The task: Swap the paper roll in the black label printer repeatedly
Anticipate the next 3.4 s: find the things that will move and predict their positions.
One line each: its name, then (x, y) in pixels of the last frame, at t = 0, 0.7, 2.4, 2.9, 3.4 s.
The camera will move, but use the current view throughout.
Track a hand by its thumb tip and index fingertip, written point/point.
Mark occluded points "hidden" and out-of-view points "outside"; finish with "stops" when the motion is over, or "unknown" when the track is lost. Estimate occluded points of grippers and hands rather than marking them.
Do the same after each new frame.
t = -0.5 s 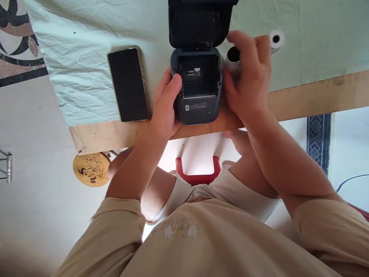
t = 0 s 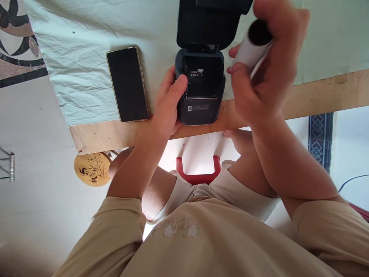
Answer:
black label printer: (201, 81) (200, 83) (203, 88) stops
white paper roll with wide black core: (220, 70) (203, 87) hidden hidden hidden
left hand: (183, 72)/(191, 66) (186, 80)/(193, 66) (198, 91)/(196, 67) (197, 91)/(193, 67) (185, 83)/(196, 68)

